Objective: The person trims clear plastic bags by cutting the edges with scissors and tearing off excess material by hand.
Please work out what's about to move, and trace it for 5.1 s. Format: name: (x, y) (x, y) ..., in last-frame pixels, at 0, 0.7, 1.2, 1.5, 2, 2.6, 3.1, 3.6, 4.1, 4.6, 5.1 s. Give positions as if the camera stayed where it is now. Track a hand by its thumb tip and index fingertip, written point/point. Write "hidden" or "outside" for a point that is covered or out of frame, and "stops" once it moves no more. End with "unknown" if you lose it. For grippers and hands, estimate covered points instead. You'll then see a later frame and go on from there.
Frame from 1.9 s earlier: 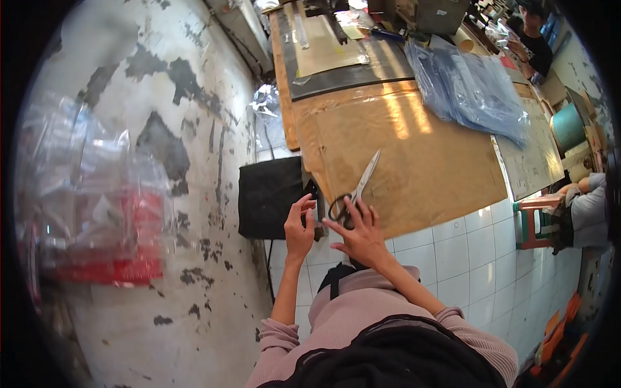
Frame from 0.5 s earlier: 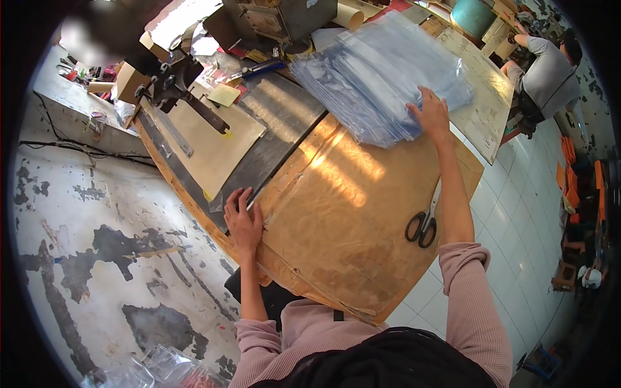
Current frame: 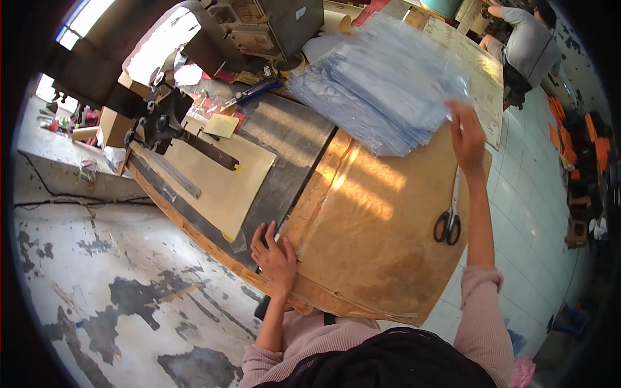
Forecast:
black-handled scissors: (451, 212) (451, 212) (451, 212) (451, 212) (451, 212) (451, 212) (451, 212) (451, 212) (451, 212) (451, 212) (518, 280)
clear plastic bag: (400, 66) (359, 239) (312, 232) (320, 234) (327, 235) (332, 241) (333, 245) (368, 255) (358, 261) (385, 256) (426, 249)
left hand: (285, 241)/(273, 224) (290, 280)/(296, 280) (333, 319)/(345, 296) (334, 304)/(352, 282) (335, 311)/(356, 294) (344, 338)/(365, 314) (260, 276)/(253, 263) (282, 281)/(278, 265) (284, 288)/(285, 262) (308, 307)/(317, 282) (355, 288)/(363, 258)
right hand: (456, 118)/(451, 109) (409, 303)/(406, 299) (366, 291)/(376, 280) (352, 317)/(359, 306) (349, 316)/(353, 315) (371, 315)/(372, 312) (370, 313)/(373, 310) (400, 322)/(401, 320) (421, 304)/(431, 302) (452, 233)/(454, 230) (513, 277)/(522, 268)

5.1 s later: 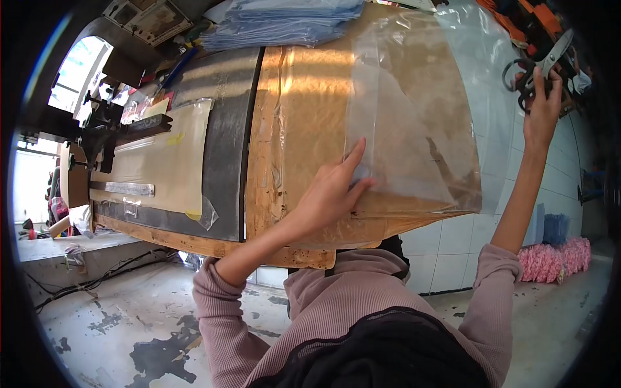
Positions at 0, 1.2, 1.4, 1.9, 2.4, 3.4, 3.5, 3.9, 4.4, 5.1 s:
black-handled scissors: (540, 72) (433, 163) (433, 163) (433, 164) (442, 157) (420, 147) (420, 147) (420, 147) (420, 147) (424, 192)
clear plastic bag: (427, 112) (412, 104) stops
clear plastic bag: hidden outside outside outside (305, 206) (263, 177) (263, 172) (260, 169) (258, 168) (252, 182)
left hand: (372, 186)/(359, 145) (323, 15)/outside outside outside (374, 238)/(397, 177) (338, 250)/(323, 214) (340, 250)/(328, 219) (340, 245)/(329, 226) (340, 247)/(330, 226) (342, 242)/(335, 218)
right hand: (534, 69)/(533, 62) (445, 176)/(445, 155) (445, 177)/(445, 154) (444, 177)/(445, 154) (447, 167)/(452, 152) (372, 238)/(373, 220) (360, 244)/(359, 226) (350, 237)/(350, 228) (354, 233)/(363, 231) (418, 229)/(420, 187)

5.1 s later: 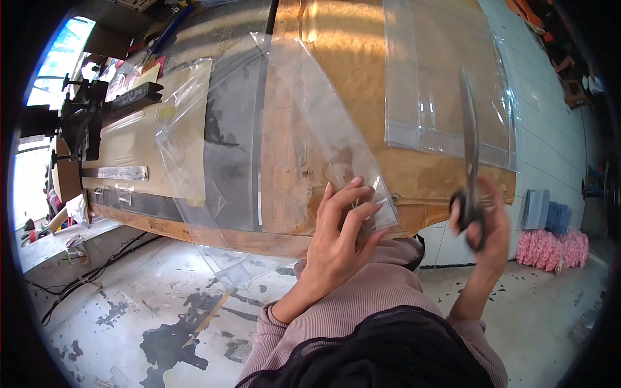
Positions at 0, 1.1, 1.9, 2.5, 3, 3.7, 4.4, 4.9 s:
black-handled scissors: (472, 182) (411, 254) (408, 248) (405, 243) (400, 242) (398, 240) stops
left hand: (378, 232)/(375, 208) (375, 234)/(391, 213) (370, 234)/(389, 214) (372, 234)/(387, 214) (371, 237)/(384, 217) (372, 239)/(383, 219) (371, 239)/(384, 226) (373, 242)/(381, 229)
right hand: (470, 229)/(471, 178) (401, 290)/(400, 257) (405, 283)/(396, 255) (406, 281)/(395, 253) (399, 282)/(392, 253) (390, 283)/(391, 250) (385, 281)/(390, 245) (382, 278)/(386, 241)

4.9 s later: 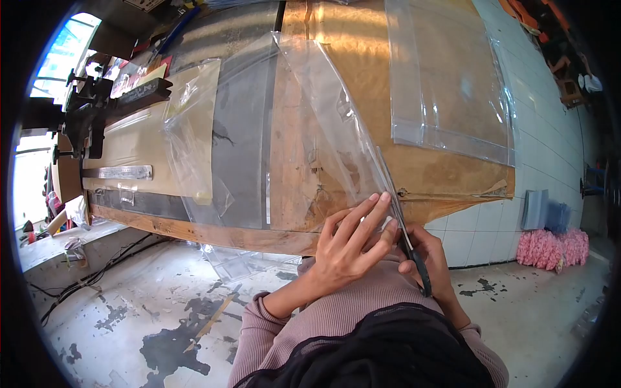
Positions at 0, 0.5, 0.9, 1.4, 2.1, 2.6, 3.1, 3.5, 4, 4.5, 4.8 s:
black-handled scissors: (404, 233) (469, 186) (463, 139) stops
clear plastic bag: (278, 160) (270, 160) (265, 180) (266, 175) (267, 181) (270, 181) (265, 173) (269, 168) (278, 174) hidden (230, 208)
left hand: (381, 237)/(390, 222) (348, 248)/(343, 243) (333, 280)/(311, 274) (342, 266)/(333, 244) (329, 294)/(326, 262) unknown
right hand: (392, 271)/(393, 237) (451, 228)/(473, 193) (404, 236)/(405, 215) (350, 276)/(345, 274) (487, 40)/(495, 49) (364, 274)/(347, 267) (354, 239)/(351, 235) (521, 77)/(520, 85) (385, 81)/(380, 73) unknown

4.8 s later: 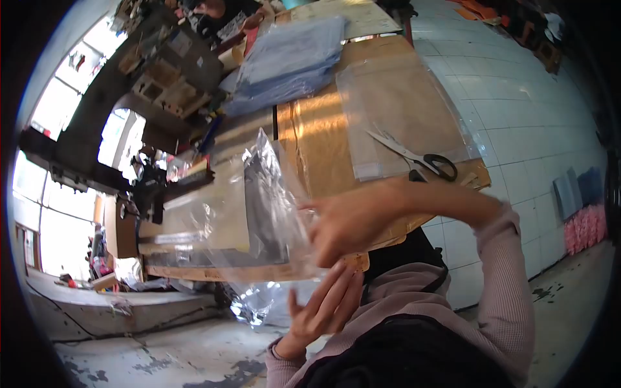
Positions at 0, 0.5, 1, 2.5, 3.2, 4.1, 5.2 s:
black-handled scissors: (421, 161) (420, 162) (426, 160) (399, 265) (397, 263) (394, 260) (389, 257)
clear plastic bag: (250, 223) (269, 239) (267, 242) (291, 239) (293, 237) stops
left hand: (351, 290)/(352, 276) (362, 267)/(358, 254) (349, 274)/(350, 250) (362, 271)/(369, 250) (374, 267)/(372, 250) (376, 267)/(374, 251) (380, 272)/(378, 256)
right hand: (337, 258)/(338, 258) (429, 182)/(423, 158) (431, 182)/(427, 151) (390, 298)/(394, 266) (385, 291)/(393, 266) stops

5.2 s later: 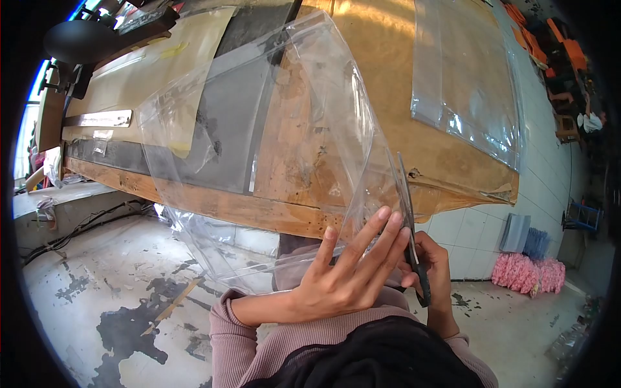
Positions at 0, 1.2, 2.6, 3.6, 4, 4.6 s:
black-handled scissors: (411, 242) (471, 142) (470, 150) (465, 202) (433, 251) (426, 249)
clear plastic bag: (275, 160) (270, 156) (292, 145) (305, 134) (302, 131) (300, 131)
left hand: (389, 256)/(397, 234) (363, 264)/(377, 248) (393, 291)/(408, 260) (391, 233)/(402, 201) (393, 232)/(404, 204) (390, 227)/(407, 205)
right hand: (394, 284)/(402, 247) (447, 203)/(454, 177) (472, 180)/(487, 151) (424, 227)/(443, 199) (414, 289)/(414, 261) (407, 282)/(409, 252)

